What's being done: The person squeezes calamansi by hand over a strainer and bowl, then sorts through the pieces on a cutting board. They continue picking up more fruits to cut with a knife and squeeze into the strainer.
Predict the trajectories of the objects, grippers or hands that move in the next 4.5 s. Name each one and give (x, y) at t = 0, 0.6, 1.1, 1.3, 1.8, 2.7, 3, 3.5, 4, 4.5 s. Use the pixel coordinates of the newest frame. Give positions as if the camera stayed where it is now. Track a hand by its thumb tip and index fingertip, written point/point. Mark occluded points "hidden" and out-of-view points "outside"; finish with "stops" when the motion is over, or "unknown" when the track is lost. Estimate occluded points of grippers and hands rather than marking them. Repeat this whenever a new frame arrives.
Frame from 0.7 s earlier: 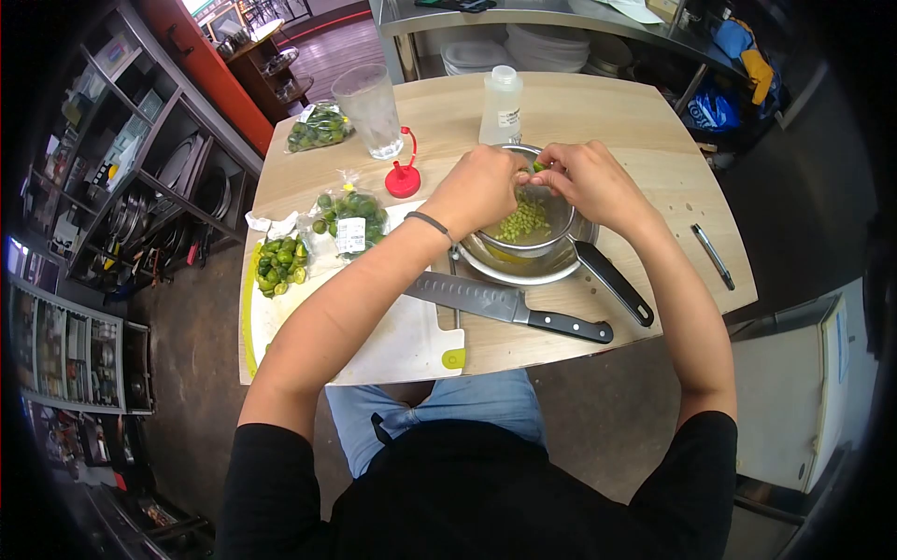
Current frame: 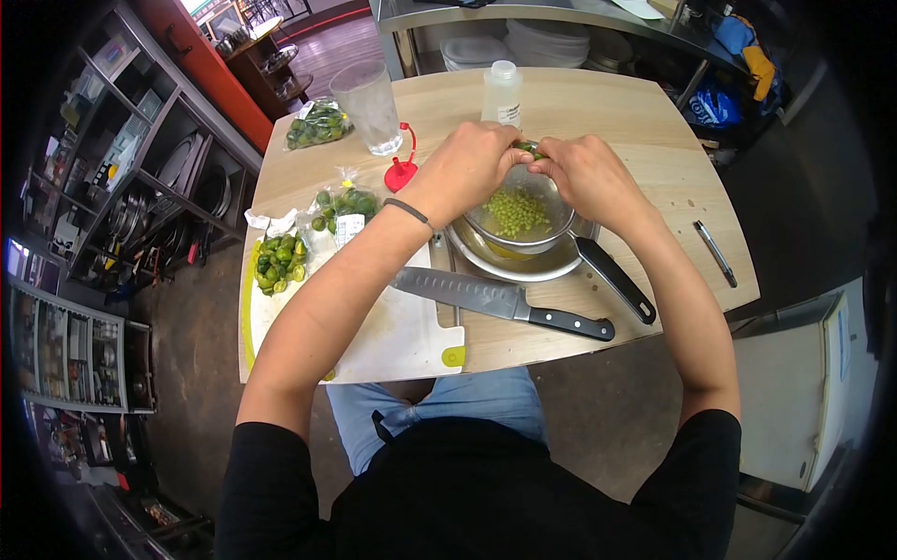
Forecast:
squeezed calamansi half: (523, 146) (524, 136) (527, 144) (528, 142) (522, 152) (222, 261) hidden hidden hidden hidden
squeezed calamansi half: (538, 153) (538, 146) (540, 153) (539, 151) (540, 154) (307, 246) (294, 273) (300, 286) (300, 286) hidden
cut green calamansi: hidden hidden hidden hidden hidden (298, 331) (298, 331) (298, 331) (308, 324) (298, 298)
cut green calamansi: hidden hidden hidden hidden hidden (324, 340) (324, 340) (324, 340) (334, 328) (339, 324)
left hand: (523, 149)/(520, 140) (520, 141)/(517, 137) (522, 145)/(524, 138) (516, 142)/(522, 136) (515, 151)/(519, 140) (234, 259)/(229, 245) (282, 294)/(277, 281) (279, 301)/(275, 290) (307, 328)/(301, 315) (303, 303)/(294, 290)
right hand: (538, 159)/(543, 154) (538, 153)/(537, 148) (540, 160)/(537, 153) (542, 156)/(535, 149) (541, 160)/(544, 156) (309, 247)/(308, 236) (296, 266)/(302, 257) (330, 332)/(310, 313) (340, 333)/(330, 317) (345, 325)/(336, 317)

